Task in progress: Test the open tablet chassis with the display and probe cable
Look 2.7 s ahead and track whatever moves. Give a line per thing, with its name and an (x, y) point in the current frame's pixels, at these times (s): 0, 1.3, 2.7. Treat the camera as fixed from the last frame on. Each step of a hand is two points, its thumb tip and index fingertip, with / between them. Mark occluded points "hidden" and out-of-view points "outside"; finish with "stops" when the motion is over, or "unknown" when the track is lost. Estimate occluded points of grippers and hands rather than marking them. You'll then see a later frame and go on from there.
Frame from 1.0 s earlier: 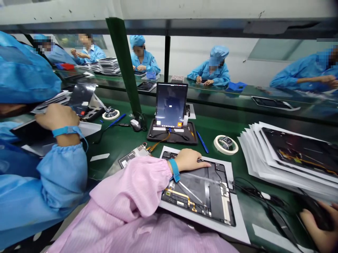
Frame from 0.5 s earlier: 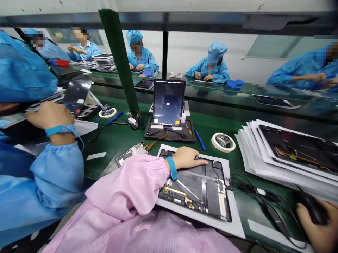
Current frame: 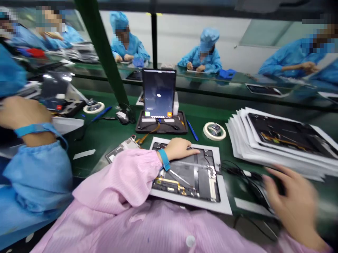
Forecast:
blue plastic pry tool: (192, 130) (228, 118) (217, 146)
orange flex probe cable: (142, 139) (142, 139) (161, 160)
left hand: (201, 151)/(187, 151) (147, 114)/(143, 113) (164, 159)/(164, 160)
right hand: (250, 179)/(246, 168) (218, 124)/(213, 122) (206, 141)/(204, 140)

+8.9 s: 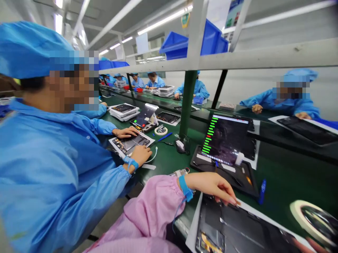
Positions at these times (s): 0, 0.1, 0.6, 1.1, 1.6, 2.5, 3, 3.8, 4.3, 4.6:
orange flex probe cable: hidden hidden (211, 208) (211, 214) (212, 215) (215, 215) (210, 210) hidden hidden hidden
left hand: (234, 202)/(234, 203) (235, 200)/(235, 204) (218, 209)/(220, 212) (217, 214)/(220, 219) (218, 215)/(220, 221) (226, 224)/(226, 219) (220, 160)/(222, 148) (265, 223)/(254, 216) (276, 238)/(263, 230) (277, 239)/(264, 231)

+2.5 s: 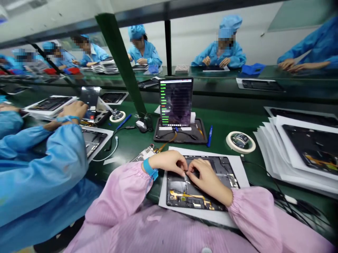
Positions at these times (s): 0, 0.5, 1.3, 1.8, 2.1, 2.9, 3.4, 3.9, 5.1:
black adapter cable with white label: (285, 198) (285, 198) (283, 199) (283, 208) (283, 206) (282, 206) (284, 208) (281, 205) (281, 203)
left hand: (186, 176)/(187, 171) (178, 125)/(178, 114) (213, 159)/(207, 158) (219, 165)/(213, 164) (220, 166)/(213, 164) (220, 165)/(214, 164) (221, 164)/(219, 164) (221, 164)/(218, 165) (198, 131)/(201, 133)
right hand: (188, 173)/(191, 174) (189, 172)/(191, 174) (266, 191)/(261, 188) (262, 199)/(252, 196) (253, 198)/(246, 194) (251, 197)/(242, 191) (253, 201)/(243, 186) (256, 201)/(253, 187) (247, 199)/(243, 191)

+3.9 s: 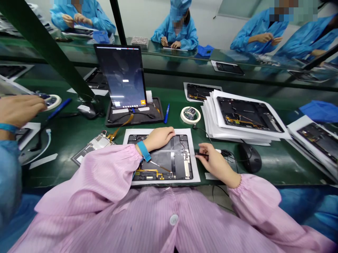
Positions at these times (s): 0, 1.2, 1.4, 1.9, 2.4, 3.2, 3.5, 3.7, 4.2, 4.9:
left hand: (175, 134)/(173, 136) (148, 104)/(152, 107) (102, 100)/(106, 93) (115, 101)/(113, 95) (131, 98)/(131, 87) (174, 134)/(169, 137) stops
right hand: (198, 155)/(197, 146) (193, 155)/(190, 151) (193, 155)/(190, 151) (192, 155)/(190, 150) (192, 155)/(190, 150) (195, 156)/(195, 156) (199, 134)/(197, 132) (197, 128)/(190, 122) (194, 138)/(188, 128) (203, 148)/(197, 147)

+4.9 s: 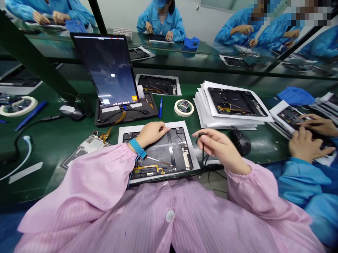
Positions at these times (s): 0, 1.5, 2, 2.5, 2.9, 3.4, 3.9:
black cable with angled plug: (202, 146) (193, 155) (193, 155) (193, 155) (193, 155) (193, 155) hidden

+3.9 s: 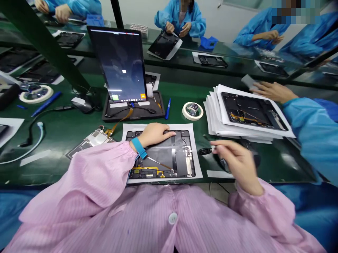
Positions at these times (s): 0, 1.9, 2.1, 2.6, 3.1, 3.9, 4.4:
black adapter cable with white label: (210, 150) (203, 162) stops
left hand: (176, 133)/(165, 136) (179, 132)/(168, 133) (179, 132)/(168, 133) (179, 132)/(168, 133) (178, 132)/(169, 133) (175, 125)/(168, 120) (113, 98)/(111, 93)

